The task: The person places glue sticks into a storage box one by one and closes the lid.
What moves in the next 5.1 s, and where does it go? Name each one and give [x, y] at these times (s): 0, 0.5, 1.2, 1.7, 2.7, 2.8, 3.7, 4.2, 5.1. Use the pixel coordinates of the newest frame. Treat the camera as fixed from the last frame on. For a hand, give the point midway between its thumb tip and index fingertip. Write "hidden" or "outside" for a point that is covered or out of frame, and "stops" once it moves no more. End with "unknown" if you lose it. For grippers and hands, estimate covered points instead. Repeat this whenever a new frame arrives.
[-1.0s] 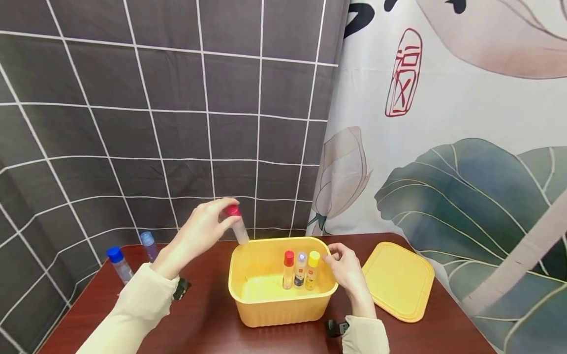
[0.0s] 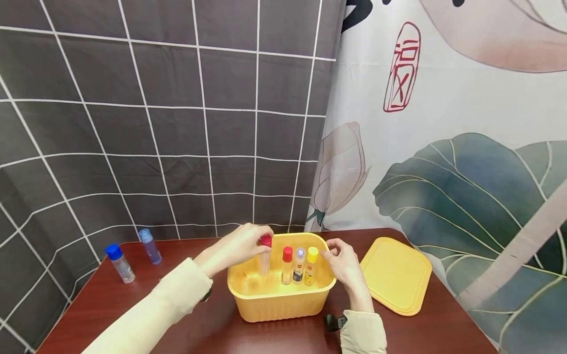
clear glue stick with pinkish-red cap: [265, 255] [267, 261] [274, 264] stops
left hand: [275, 248] [276, 255] [281, 259] [282, 260] [282, 253] [281, 250] [203, 243] [166, 237] [118, 247]

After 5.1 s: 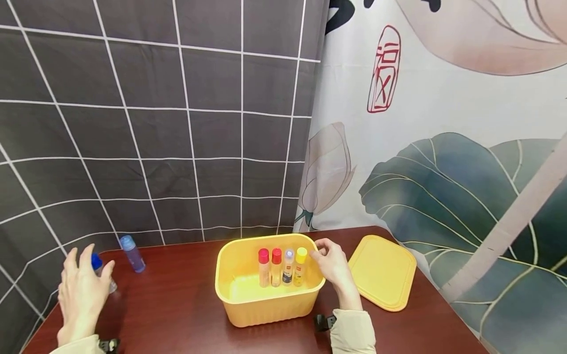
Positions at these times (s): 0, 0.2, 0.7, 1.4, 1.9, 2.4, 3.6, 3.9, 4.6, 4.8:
clear glue stick with dark blue cap: [102, 272] [102, 272] [102, 273] [96, 276] [95, 268] [107, 259] [186, 244] [211, 241] [244, 252] [245, 256]
left hand: [98, 256] [94, 259] [96, 261] [88, 264] [87, 255] [99, 243] [185, 229] [214, 225] [251, 238] [253, 244]

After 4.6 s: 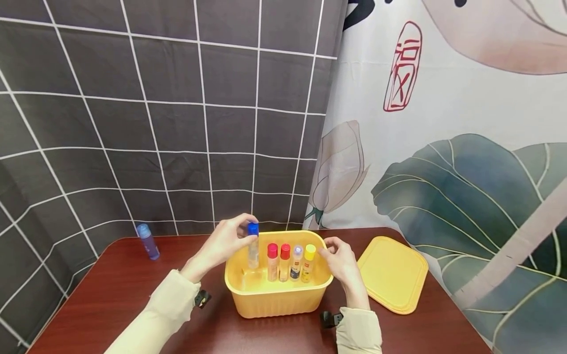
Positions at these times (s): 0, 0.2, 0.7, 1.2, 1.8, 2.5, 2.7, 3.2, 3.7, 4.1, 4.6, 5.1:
clear glue stick with dark blue cap: [253, 246] [255, 250] [258, 262] stops
left hand: [261, 233] [262, 239] [266, 252] [267, 254] [270, 254] [254, 242] [233, 233] [185, 222] [160, 220] [154, 224] [149, 228] [150, 229]

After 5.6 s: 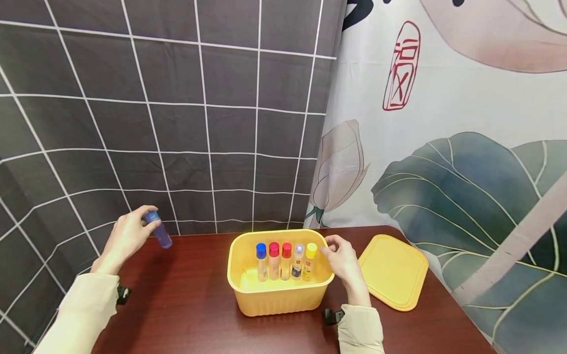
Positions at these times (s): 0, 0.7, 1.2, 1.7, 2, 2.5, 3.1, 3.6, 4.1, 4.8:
translucent blue glue stick with light blue cap: [159, 229] [187, 217] [210, 217] [236, 234] [242, 243] [245, 258] [247, 263] stops
left hand: [159, 216] [191, 203] [214, 204] [243, 222] [249, 234] [253, 249] [255, 254] stops

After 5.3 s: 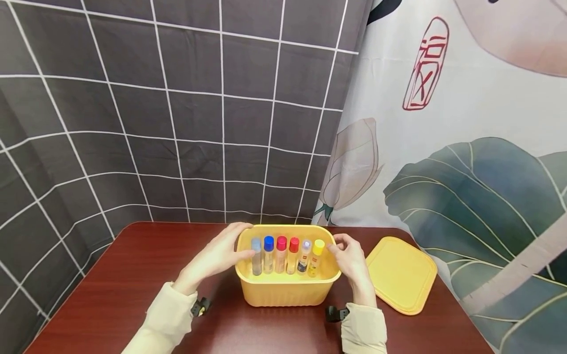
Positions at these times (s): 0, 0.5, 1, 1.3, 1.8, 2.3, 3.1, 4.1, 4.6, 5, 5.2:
left hand: [256, 241] [249, 236] [248, 235] [247, 238] [247, 243] stops
right hand: [334, 244] [334, 243] [334, 243] [334, 243] [334, 243] [334, 242] [359, 240] [409, 268] [424, 280] stops

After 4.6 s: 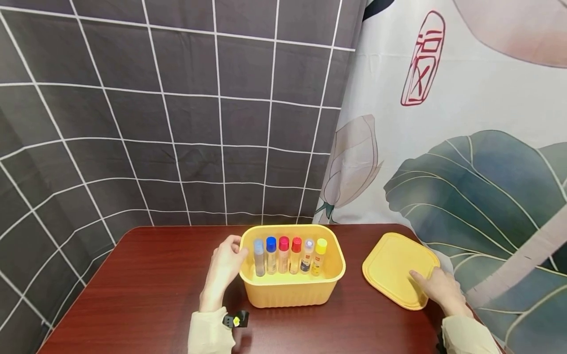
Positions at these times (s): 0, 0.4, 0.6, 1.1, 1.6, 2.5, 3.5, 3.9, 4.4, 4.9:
yellow plastic box lid: [401, 270] [401, 270] [401, 271] [400, 270] [401, 271] [404, 268] [380, 219] [363, 223] [347, 225] [332, 229]
left hand: [247, 246] [247, 246] [247, 246] [248, 247] [247, 247] [247, 247] [247, 246] [248, 246] [247, 247] [248, 225]
right hand: [427, 275] [430, 275] [430, 274] [425, 275] [426, 280] [426, 261] [394, 231] [365, 231] [341, 232] [322, 238]

